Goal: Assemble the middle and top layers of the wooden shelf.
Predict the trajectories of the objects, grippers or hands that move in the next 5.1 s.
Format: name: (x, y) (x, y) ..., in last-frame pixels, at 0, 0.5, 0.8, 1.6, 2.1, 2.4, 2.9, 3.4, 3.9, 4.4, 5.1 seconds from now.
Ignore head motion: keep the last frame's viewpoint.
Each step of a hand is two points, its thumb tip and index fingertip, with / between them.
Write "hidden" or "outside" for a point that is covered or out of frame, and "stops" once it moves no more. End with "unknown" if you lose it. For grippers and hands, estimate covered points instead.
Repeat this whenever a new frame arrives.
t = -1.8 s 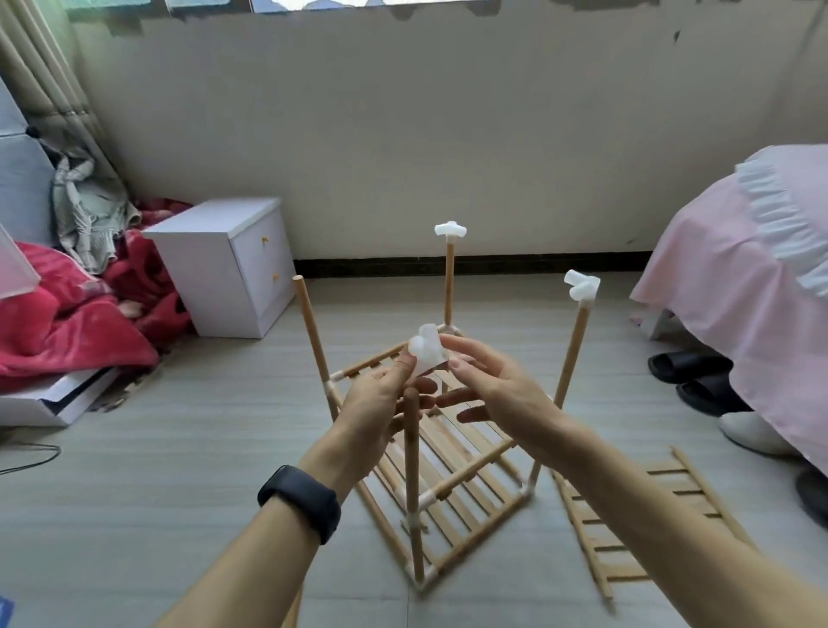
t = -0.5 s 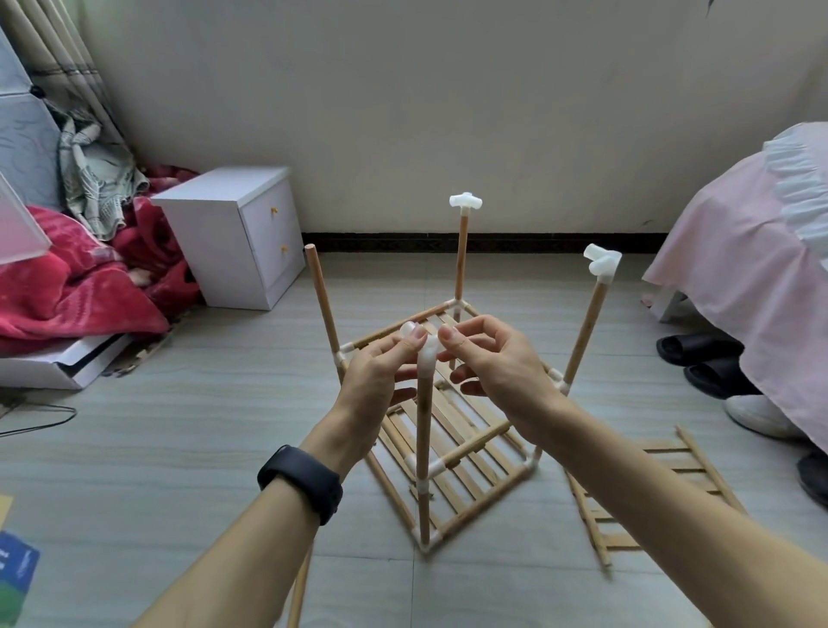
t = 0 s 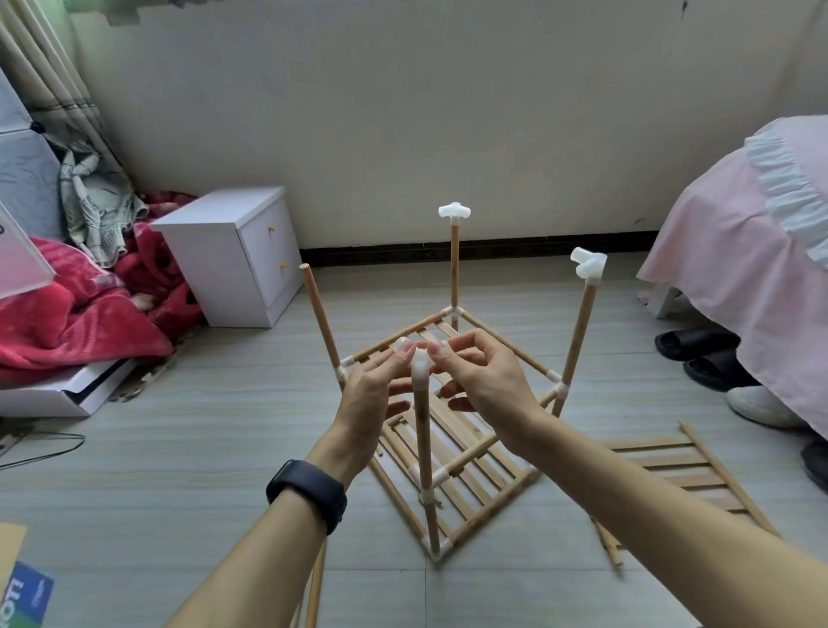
white plastic corner connector: (420, 359) (607, 315) stops
white plastic corner connector: hidden hidden hidden hidden outside outside outside (249, 583) (308, 334) (358, 320) (338, 338)
wooden shelf frame: (453, 421) (452, 394) (465, 391) (474, 404) (469, 408) (468, 400) (461, 406) stops
left hand: (411, 340)/(434, 349) (390, 448)/(400, 430) (409, 456)/(427, 414) (483, 468)/(505, 442) (470, 483)/(471, 462) (371, 516)/(368, 508) outside (255, 585)/(252, 580) (316, 351)/(309, 321) (314, 340)/(330, 328) (328, 323)/(352, 338)
right hand: (435, 342)/(439, 352) (402, 425)/(411, 410) (448, 417)/(455, 418) (602, 373)/(602, 380) (570, 439)/(585, 449) (437, 483)/(443, 449) (388, 502)/(381, 432) (380, 510)/(365, 433) (361, 323)/(353, 342) (372, 322)/(363, 324) (346, 333)/(338, 340)

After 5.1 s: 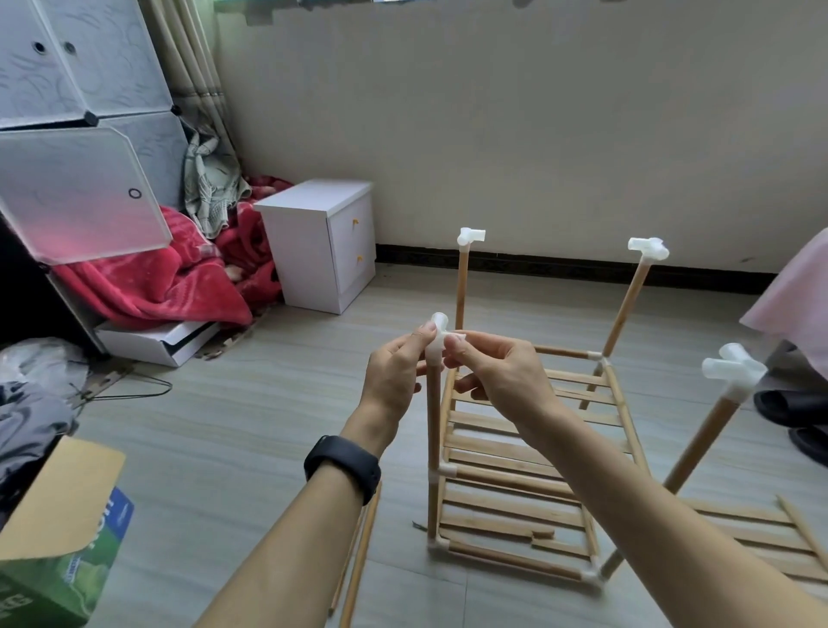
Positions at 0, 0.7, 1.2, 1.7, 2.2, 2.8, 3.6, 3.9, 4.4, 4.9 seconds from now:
round wooden rod: (360, 561) (360, 561) (360, 561) (360, 561) (366, 536) (363, 344) (612, 352) (601, 356) (608, 354) (580, 352)
left hand: (432, 320)/(451, 339) (445, 323)/(456, 359) (444, 331)/(449, 365) (402, 422)/(406, 437) (358, 597)/(342, 591) (341, 408)/(340, 403) (443, 317)/(454, 335) (430, 314)/(441, 333) stops
right hand: (451, 334)/(441, 339) (526, 447)/(538, 432) (485, 483)/(509, 440) (468, 482)/(484, 425) (434, 482)/(448, 432) (462, 432)/(467, 416) (630, 331)/(611, 348) (618, 337)/(605, 353) (614, 333)/(597, 351) (599, 331)/(579, 353)

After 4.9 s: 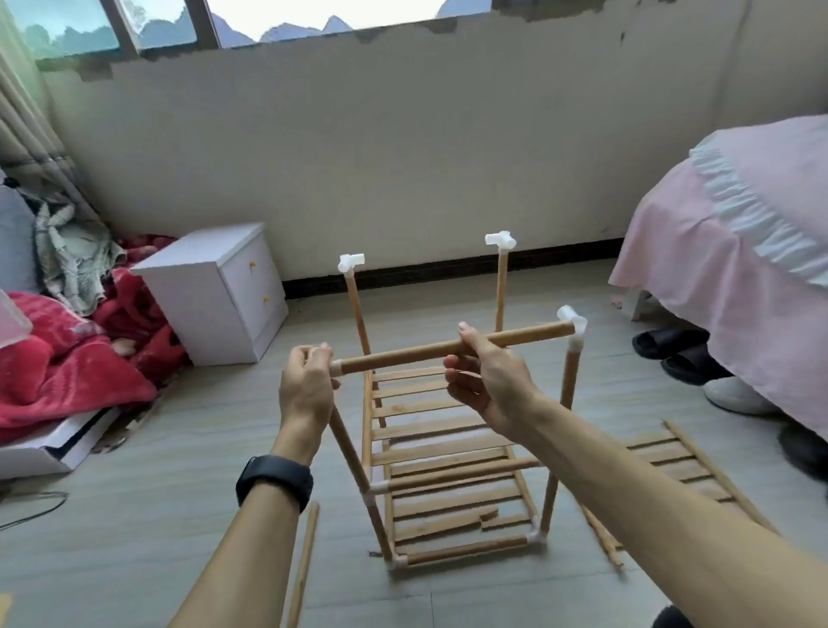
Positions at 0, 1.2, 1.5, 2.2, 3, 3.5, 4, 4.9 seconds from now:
white plastic corner connector: (572, 324) (582, 323) (583, 324) (572, 326) (565, 326) (571, 319) (340, 267) (340, 267)
white plastic corner connector: (331, 368) (321, 368) (321, 368) (328, 364) (339, 359) (345, 368) (584, 281) (584, 281)
wooden shelf frame: (446, 434) (446, 434) (446, 434) (446, 434) (446, 434) (450, 417) (452, 415) (449, 409)
round wooden rod: (455, 347) (427, 355) (427, 355) (450, 350) (450, 350) (450, 350) (528, 308) (515, 259)
left hand: (320, 343)/(332, 356) (554, 329)/(544, 331) (554, 331)/(539, 328) (390, 289)/(385, 283) (304, 301)/(334, 310) (328, 340)/(339, 346) (441, 334)/(444, 340) (379, 365)/(368, 336)
right hand: (459, 327)/(448, 350) (592, 314)/(579, 342) (587, 316)/(570, 342) (584, 306)/(561, 334) (583, 271)/(557, 285) (564, 296)/(588, 302) (489, 293)/(511, 296) (523, 361)/(585, 316)

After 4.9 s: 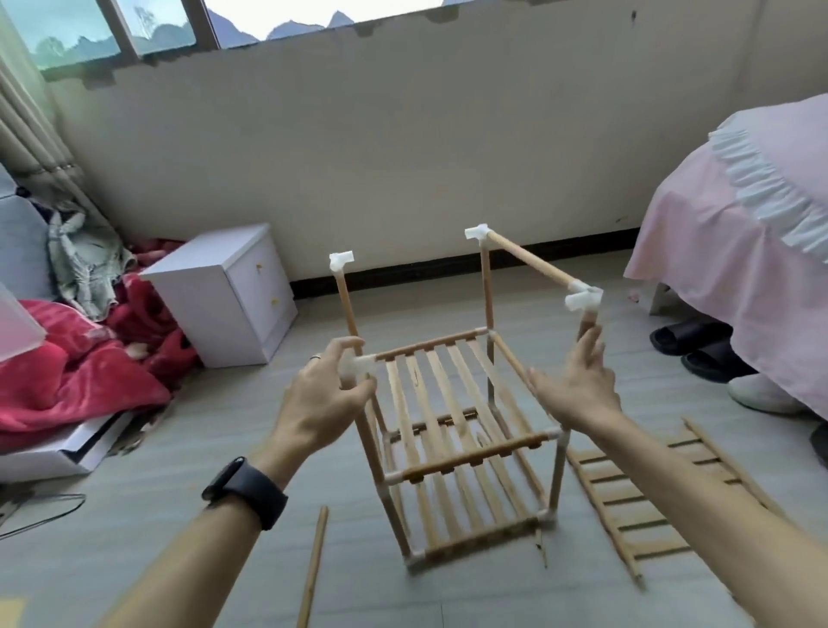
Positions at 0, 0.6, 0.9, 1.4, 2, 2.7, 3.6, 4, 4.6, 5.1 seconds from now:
wooden shelf frame: (455, 414) (453, 457) (451, 438) (454, 415) (445, 425) (447, 442) stops
round wooden rod: (313, 567) (313, 567) (313, 567) (313, 567) (313, 567) (313, 567) (308, 576) (266, 445) (427, 335) (471, 371)
left hand: (378, 374)/(366, 344) (312, 334)/(300, 299) (316, 328)/(316, 303) (342, 388)/(338, 354) (322, 361)/(330, 367) (281, 420)/(293, 423) outside (280, 520)/(279, 515) (314, 343)/(297, 313) (301, 391)/(309, 404)
right hand: (531, 366)/(598, 318) (417, 443)/(423, 401) (453, 444)/(454, 420) (531, 343)/(543, 337) (570, 318)/(566, 348) (509, 418)/(518, 429) (356, 513)/(363, 462) (394, 558)/(371, 492) (433, 307)/(423, 331) (459, 351)/(454, 370)

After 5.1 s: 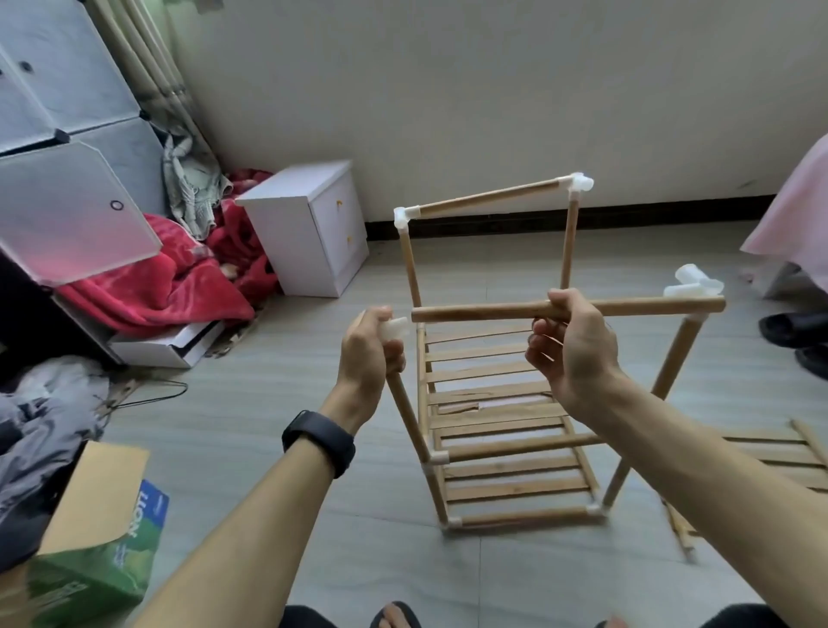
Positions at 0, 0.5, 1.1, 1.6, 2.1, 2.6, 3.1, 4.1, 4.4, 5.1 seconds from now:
round wooden rod: (567, 308) (561, 317) (549, 308) (535, 312) (531, 313) (520, 316) (513, 318) (512, 305) (520, 306) (520, 306)
slatted wooden shelf panel: (763, 473) (763, 473) (763, 473) (763, 473) (763, 473) (763, 473) (763, 473) (763, 473) (763, 473) (743, 487)
left hand: (385, 310)/(390, 324) (388, 309)/(395, 326) (388, 293)/(390, 291) (685, 280)/(676, 290) (676, 282)/(681, 287) (667, 292)/(667, 297) (662, 289)/(657, 299) (658, 290)/(635, 285) (718, 482)/(763, 465) (649, 543)/(634, 530)
right hand: (550, 292)/(542, 309) (533, 304)/(532, 319) (534, 296)/(515, 331) (724, 271)/(682, 288) (718, 279)/(675, 307) (718, 282)/(678, 307) (698, 286)/(661, 305) (707, 305)/(648, 322) (727, 478)/(712, 498) (677, 534)/(679, 549)

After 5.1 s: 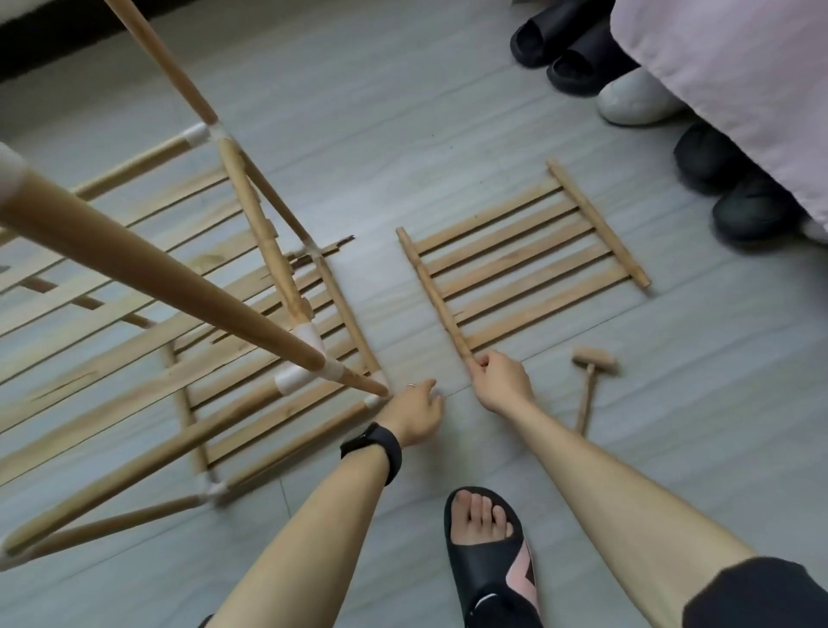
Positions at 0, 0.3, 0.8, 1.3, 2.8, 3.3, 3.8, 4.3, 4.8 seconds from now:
slatted wooden shelf panel: (520, 265) (517, 290) (548, 332) hidden hidden outside outside outside hidden
left hand: (441, 392)/(430, 377) (474, 346)/(453, 351) (512, 336)/(534, 326) unknown
right hand: (467, 360)/(474, 369) (483, 385)/(483, 393) (610, 370)/(595, 388) outside unknown

